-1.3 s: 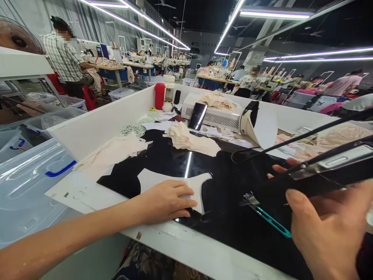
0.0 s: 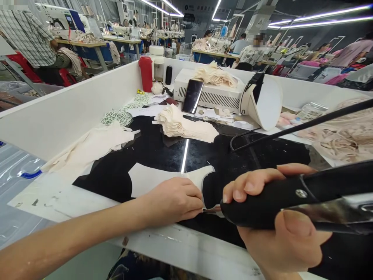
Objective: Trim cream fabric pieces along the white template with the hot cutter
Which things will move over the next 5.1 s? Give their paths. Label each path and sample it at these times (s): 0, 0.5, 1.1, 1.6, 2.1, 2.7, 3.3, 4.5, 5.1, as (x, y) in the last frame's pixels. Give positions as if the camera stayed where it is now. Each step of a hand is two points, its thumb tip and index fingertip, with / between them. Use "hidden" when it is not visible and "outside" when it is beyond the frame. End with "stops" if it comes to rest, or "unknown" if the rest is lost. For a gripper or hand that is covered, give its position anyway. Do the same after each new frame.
black electric hot cutter: (309, 201) (304, 198) (304, 197) (305, 196) (306, 195) (309, 187) (306, 183) (316, 155) (304, 155)
white template with cream fabric piece: (172, 181) (172, 180) (172, 181) (173, 181) (172, 181) (169, 181) (169, 181) (164, 195) (160, 194)
left hand: (206, 208)/(198, 211) (207, 204)/(202, 205) (198, 199)/(199, 207) (200, 211)/(200, 208) (199, 211)/(199, 207) (196, 209)/(198, 208) (195, 209)/(198, 207) (197, 215)/(201, 213) (203, 204)/(207, 196)
right hand: (282, 204)/(288, 173) (268, 200)/(280, 172) (266, 198)/(280, 171) (266, 197)/(280, 172) (265, 195)/(281, 172) (264, 186)/(277, 166) (252, 181)/(265, 167) (270, 161)/(283, 147) (256, 161)/(268, 155)

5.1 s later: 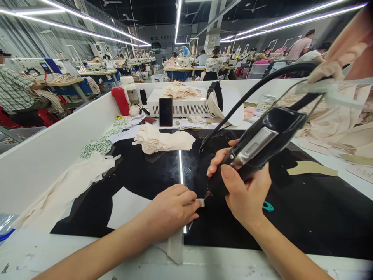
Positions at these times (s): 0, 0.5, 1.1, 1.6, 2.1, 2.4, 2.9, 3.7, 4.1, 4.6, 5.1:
black electric hot cutter: (256, 146) (262, 144) (260, 145) (262, 151) (263, 150) (262, 143) (249, 147) (262, 147) (257, 156) (263, 155) (270, 165)
left hand: (199, 214)/(201, 205) (198, 215)/(200, 205) (199, 214)/(201, 204) (197, 213)/(201, 204) (185, 209)/(190, 208) (187, 209)/(192, 208) (188, 209)/(192, 209) (186, 210)/(191, 209) (187, 212)/(192, 209) (186, 210)/(191, 209) (171, 214)/(187, 208)
right hand: (217, 163)/(229, 153) (222, 159)/(233, 147) (221, 158)/(233, 145) (221, 165)/(232, 150) (222, 166)/(237, 150) (221, 157)/(234, 145) (210, 163)/(222, 149) (222, 160)/(234, 147) (215, 173)/(226, 156) (220, 168)/(232, 153) (222, 176)/(238, 159)

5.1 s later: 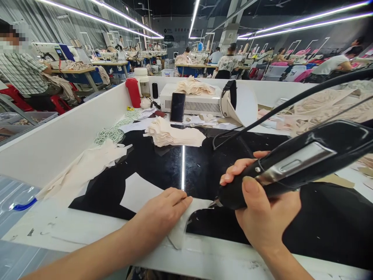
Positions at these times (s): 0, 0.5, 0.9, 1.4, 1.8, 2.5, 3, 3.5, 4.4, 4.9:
black electric hot cutter: (291, 165) (289, 170) (287, 175) (282, 165) (270, 159) (261, 155) (260, 170) (249, 161) (255, 164) (270, 173)
left hand: (176, 205)/(192, 202) (174, 206)/(185, 207) (201, 228)/(197, 206) (199, 235)/(197, 207) (197, 237)/(199, 208) (197, 241)/(199, 212) (191, 248)/(192, 218) (192, 245)/(194, 219) (163, 205)/(180, 201) (163, 204)/(177, 196)
right hand: (239, 172)/(255, 158) (236, 177)/(256, 163) (236, 179)/(255, 164) (237, 169)/(252, 156) (225, 168)/(239, 154) (216, 168)/(232, 155) (218, 178)/(234, 162) (209, 167)/(224, 155) (219, 161)/(240, 146) (230, 182)/(239, 163)

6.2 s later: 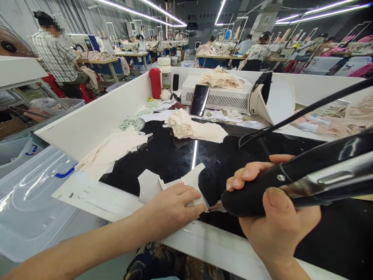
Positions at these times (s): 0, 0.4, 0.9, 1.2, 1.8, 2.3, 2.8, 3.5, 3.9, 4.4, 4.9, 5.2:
black electric hot cutter: (306, 179) (299, 165) (294, 158) (295, 167) (301, 181) (302, 175) (300, 169) (297, 180) (292, 184) (290, 186) (285, 176) (283, 168)
white template with cream fabric piece: (175, 192) (175, 191) (176, 191) (179, 201) (180, 204) (181, 209) (182, 212) (190, 221) (191, 220) (192, 222) stops
left hand: (198, 208)/(205, 208) (198, 206)/(207, 207) (198, 209)/(206, 208) (207, 228)/(210, 215) (202, 225)/(205, 212) (203, 232)/(206, 218) (207, 239)/(207, 221) (198, 198)/(202, 199) (195, 208)/(199, 202) (196, 222)/(202, 209) (197, 223)/(204, 209) (199, 224)/(205, 210)
right hand: (258, 178)/(272, 160) (247, 165)/(269, 150) (244, 157)/(264, 146) (243, 165)/(262, 152) (254, 177)/(271, 160) (250, 172)/(271, 156) (245, 168)/(267, 155) (253, 175)/(269, 158) (257, 177)/(272, 159) (254, 176)/(274, 160) (239, 164)/(266, 150) (241, 157)/(264, 148)

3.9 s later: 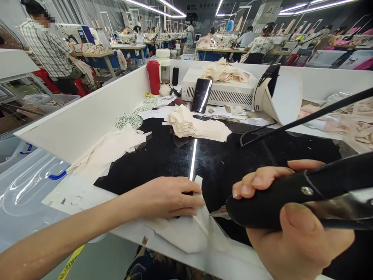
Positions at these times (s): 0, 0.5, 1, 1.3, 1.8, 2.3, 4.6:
black electric hot cutter: (315, 196) (312, 197) (303, 184) (301, 175) (302, 167) (302, 159) outside
white template with cream fabric piece: (192, 226) (194, 227) (195, 228) (196, 228) (198, 230) (197, 230) (205, 236)
teal thread snips: (324, 232) (324, 232) (324, 232) (324, 232) (324, 232) (324, 232) (249, 230)
left hand: (197, 213)/(201, 206) (198, 228)/(204, 213) (199, 229)/(207, 213) (201, 230)/(207, 214) (204, 235)/(208, 216) (200, 232)/(207, 213) (219, 234)/(207, 224)
right hand: (280, 192)/(291, 166) (275, 191)/(295, 167) (252, 172)/(284, 156) (256, 164)/(281, 152) (252, 159)/(278, 148) (242, 154)/(268, 144) (231, 228)/(207, 202)

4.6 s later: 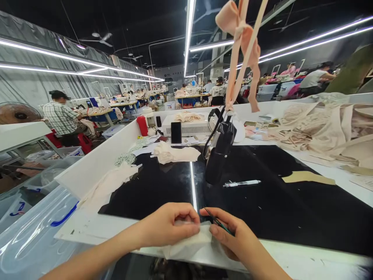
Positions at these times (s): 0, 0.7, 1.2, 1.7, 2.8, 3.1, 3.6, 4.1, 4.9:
white template with cream fabric piece: (192, 241) (185, 238) (180, 236) (179, 241) (178, 246) (178, 246) (179, 248) (181, 251) (180, 251)
teal thread snips: (220, 223) (212, 228) (211, 236) (210, 242) (205, 245) (205, 246) (203, 245) stops
left hand: (200, 233)/(194, 231) (196, 231)/(184, 224) (192, 231)/(185, 227) (194, 239)/(188, 235) (191, 245)/(189, 241) (190, 245)/(189, 240) (190, 246)/(190, 244) (192, 251)/(191, 247) (192, 252)/(191, 248)
right hand: (204, 222)/(196, 216) (196, 224)/(202, 239) unknown

